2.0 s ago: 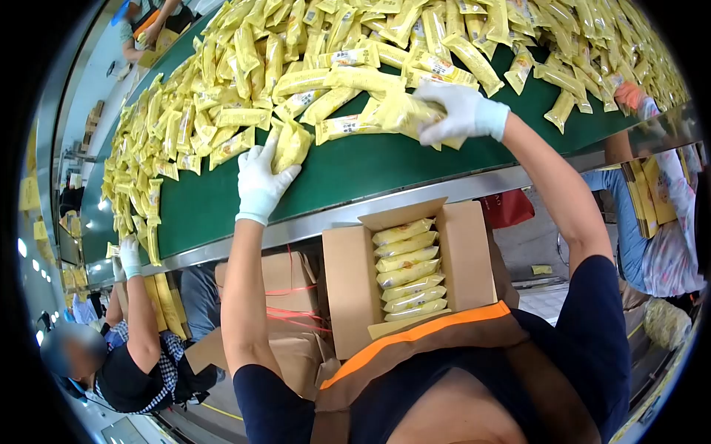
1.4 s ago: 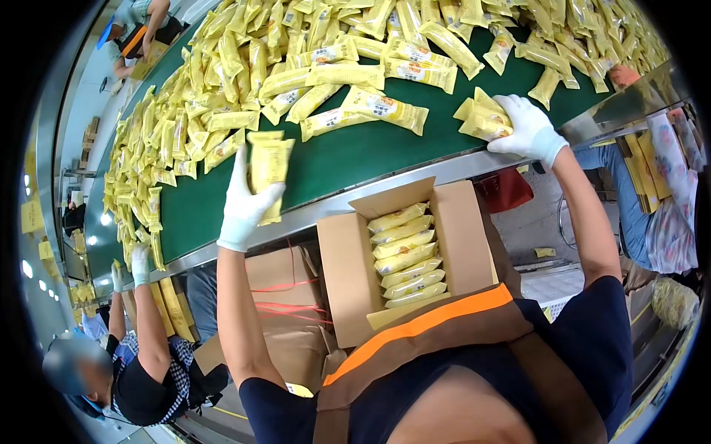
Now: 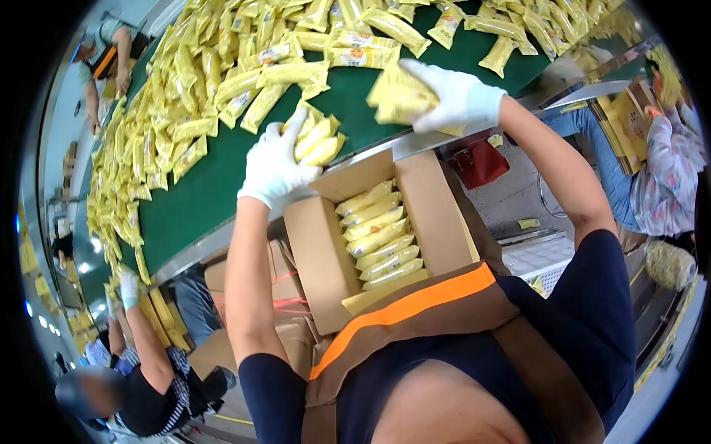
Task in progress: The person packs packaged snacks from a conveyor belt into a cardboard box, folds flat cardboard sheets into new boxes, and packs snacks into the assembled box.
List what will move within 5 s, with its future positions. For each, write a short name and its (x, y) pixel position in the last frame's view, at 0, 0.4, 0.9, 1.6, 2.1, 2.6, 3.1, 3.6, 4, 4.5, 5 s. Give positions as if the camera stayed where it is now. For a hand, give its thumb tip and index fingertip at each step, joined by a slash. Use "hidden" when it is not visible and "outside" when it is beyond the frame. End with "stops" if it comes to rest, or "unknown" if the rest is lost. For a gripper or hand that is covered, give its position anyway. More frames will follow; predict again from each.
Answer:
bunch of yellow snack packets: (315, 138) (228, 199) (379, 211) (388, 198) stops
bunch of yellow snack packets: (404, 98) (374, 254) (378, 272) (405, 245) stops
bunch of yellow snack packets: hidden hidden hidden hidden (262, 132) (288, 99) (294, 133) (304, 145) (260, 122) (277, 133) (300, 105)
bunch of yellow snack packets: hidden hidden hidden hidden (382, 65) (332, 95) (400, 87) (380, 97) (406, 79) (400, 94) (403, 93)
left hand: (315, 171)/(303, 109) (191, 226)/(224, 166) (373, 243)/(376, 187) (322, 66)/(306, 47) (286, 141)/(259, 115) (282, 125)/(269, 94) (295, 152)/(274, 123) (302, 166)/(286, 134) (266, 136)/(250, 111) (282, 159)/(264, 115) (311, 118)/(273, 72)
right hand: (421, 121)/(406, 63) (392, 258)/(347, 245) (385, 280)/(363, 269) (336, 74)/(335, 40) (390, 72)/(390, 54) (354, 110)/(350, 86) (415, 110)/(413, 82) (402, 115)/(386, 82) (425, 98)/(418, 60) (426, 120)/(403, 74) (429, 112)/(411, 73)

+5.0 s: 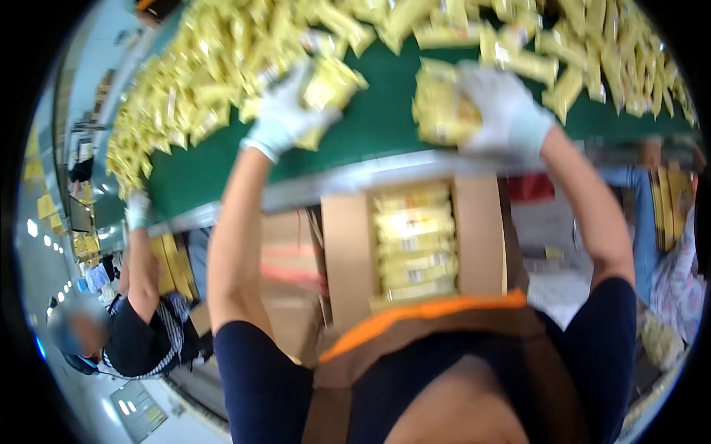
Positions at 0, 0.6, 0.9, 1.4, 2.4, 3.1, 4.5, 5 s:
yellow cardboard snack box: (413, 244) (413, 244) (413, 244) (413, 244) (434, 258) (400, 335) hidden hidden
yellow cardboard snack box: hidden hidden hidden (499, 244) (499, 244) (499, 244) (443, 217) (448, 232)
bunch of yellow snack packets: (330, 91) (303, 99) (304, 102) (292, 112) stops
bunch of yellow snack packets: (447, 105) (455, 95) (503, 117) (481, 126) (425, 275) (401, 303) hidden hidden
bunch of yellow snack packets: hidden hidden hidden (475, 47) (436, 220) (420, 238) hidden hidden
left hand: (336, 112)/(303, 52) (316, 124)/(281, 85) (323, 111)/(305, 77) (442, 62)/(456, 32) (416, 239)/(416, 205) (330, 208)/(349, 198) (371, 225)/(356, 212) (367, 240)/(358, 218)
right hand: (469, 137)/(460, 86) (471, 133)/(455, 58) (499, 154)/(500, 89) (487, 160)/(484, 95) (536, 260)/(525, 245) (480, 303)/(473, 304) (520, 178)/(514, 158) (519, 230)/(527, 208)

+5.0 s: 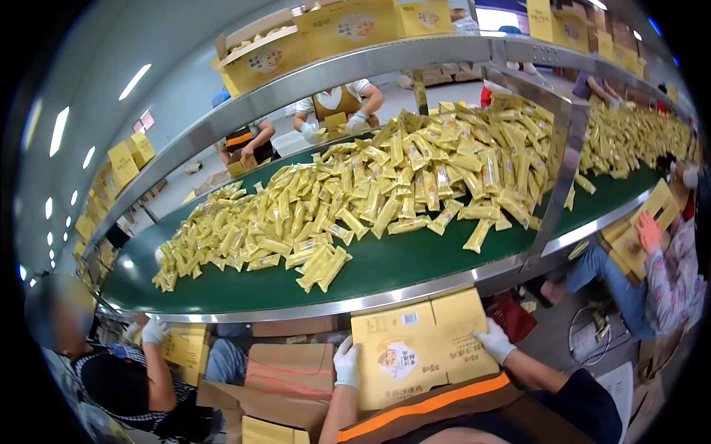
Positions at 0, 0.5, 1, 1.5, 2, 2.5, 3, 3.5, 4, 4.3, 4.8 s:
yellow cardboard snack box: (420, 350) (415, 356) (413, 323) (430, 337) (420, 341) (416, 334) (429, 343) (441, 338) stops
bunch of yellow snack packets: (322, 268) (322, 268) (322, 268) (322, 268) (322, 268) (322, 268) (322, 268) (328, 256) (350, 264) (343, 268) (342, 269)
bunch of yellow snack packets: hidden hidden hidden hidden hidden hidden hidden hidden hidden (437, 239) (408, 258)
left hand: (358, 346)/(354, 336) (354, 361)/(354, 346) (308, 320)/(321, 283) (427, 337)/(441, 315) (358, 315)/(376, 308) (412, 319)/(405, 294) (400, 350)/(387, 323) (333, 273)/(317, 243) (351, 276)/(348, 254) (359, 280)/(353, 260) (338, 280)/(335, 258)
right hand: (473, 334)/(479, 322) (463, 318)/(459, 301) (420, 327)/(432, 324) (457, 316)/(448, 305) (469, 318)/(453, 306) (417, 371)/(417, 365) (459, 336)/(453, 310) (384, 179)/(385, 158) (417, 212)/(409, 193) (436, 246)/(436, 231) (413, 264)/(412, 249)

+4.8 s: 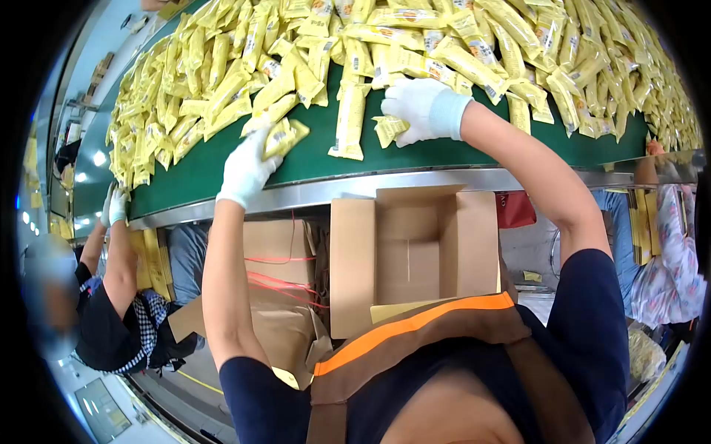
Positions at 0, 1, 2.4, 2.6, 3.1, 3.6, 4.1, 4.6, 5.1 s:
bunch of yellow snack packets: (282, 138) (286, 155) (298, 122) (295, 131) (312, 136) (315, 140) (437, 232) (447, 226) (441, 222)
bunch of yellow snack packets: (392, 129) (425, 149) (487, 113) (478, 138) (510, 128) (497, 134) (410, 275) (425, 292) (442, 273)
left hand: (277, 158)/(270, 123) (292, 167)/(271, 137) (312, 149)/(283, 89) (309, 153)/(283, 97) (326, 167)/(299, 111) (328, 174)/(307, 102) (440, 278)/(460, 214) (443, 254)/(467, 205) (455, 123)/(465, 88)
right hand: (399, 142)/(400, 114) (451, 162)/(452, 127) (487, 132)/(507, 107) (489, 162)/(500, 115) (525, 158)/(533, 103) (518, 166)/(520, 108) (424, 284)/(414, 267) (454, 316)/(442, 299) (493, 78)/(482, 50)

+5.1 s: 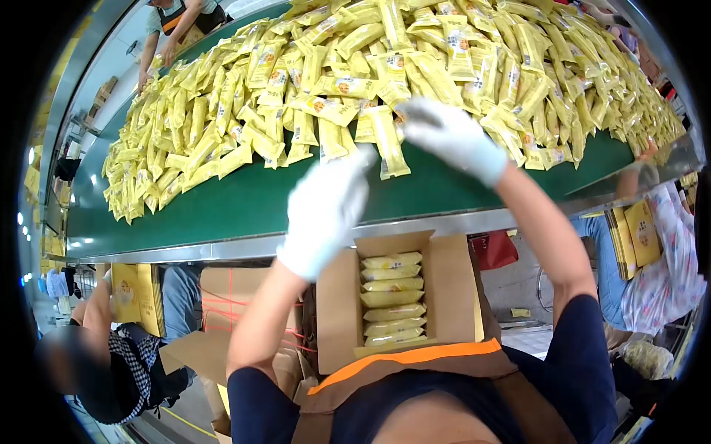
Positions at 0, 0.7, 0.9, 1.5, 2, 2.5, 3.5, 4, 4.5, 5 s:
bunch of yellow snack packets: hidden (311, 180) (298, 185) (277, 185) (274, 197) (353, 160) (405, 163) (348, 144) (347, 188) (329, 187)
bunch of yellow snack packets: hidden (406, 142) (427, 139) (429, 187) (460, 188) (455, 186) (484, 187) (484, 186) (423, 181) (413, 171)
left hand: (361, 185)/(366, 152) (301, 202)/(297, 160) (289, 198)/(277, 160) (270, 210)/(262, 178) (271, 195)/(262, 183) (347, 187)/(332, 144) (403, 197)/(388, 139) (362, 152)/(330, 127) (345, 219)/(323, 165) (335, 214)/(301, 159)
right hand: (405, 134)/(401, 107) (426, 160)/(416, 133) (442, 159)/(433, 138) (446, 202)/(449, 185) (477, 211)/(478, 168) (470, 213)/(472, 174) (497, 212)/(503, 169) (497, 209)/(501, 168) (439, 208)/(429, 158) (435, 199)/(426, 142)

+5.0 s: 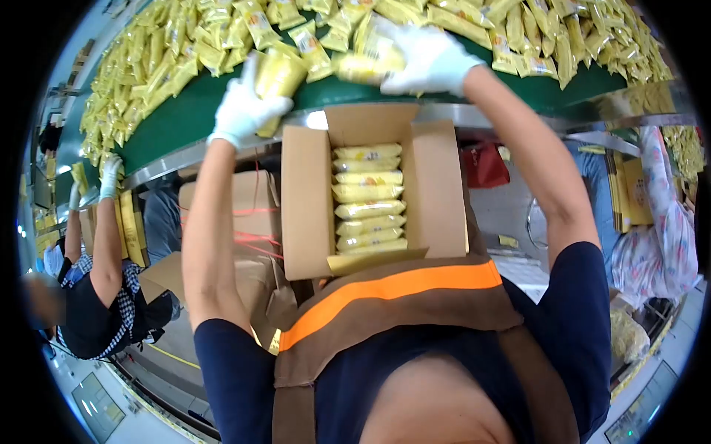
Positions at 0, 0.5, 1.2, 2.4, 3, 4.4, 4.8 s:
yellow cardboard snack box: (371, 194) (371, 194) (371, 194) (371, 194) (371, 194) (371, 194) (385, 189)
bunch of yellow snack packets: (278, 80) (366, 160) (390, 169) (393, 149) (393, 149) hidden hidden
bunch of yellow snack packets: (370, 58) (350, 230) (378, 228) (395, 205) (395, 205) hidden hidden
bunch of yellow snack packets: hidden hidden hidden (329, 44) (327, 62) (404, 161) (401, 163)
bunch of yellow snack packets: hidden hidden hidden (407, 50) (433, 70) (376, 231) (389, 224)
left hand: (283, 106)/(248, 56) (347, 199)/(365, 141) (376, 177)/(400, 151) (305, 64)/(315, 23) (323, 70)/(315, 49) (389, 174)/(408, 138) (399, 187)/(397, 148)
right hand: (390, 82)/(381, 25) (368, 243)/(337, 217) (407, 249)/(393, 242) (415, 55)/(429, 57) (438, 82)/(439, 56) (402, 246)/(386, 204) (445, 172)/(433, 169)

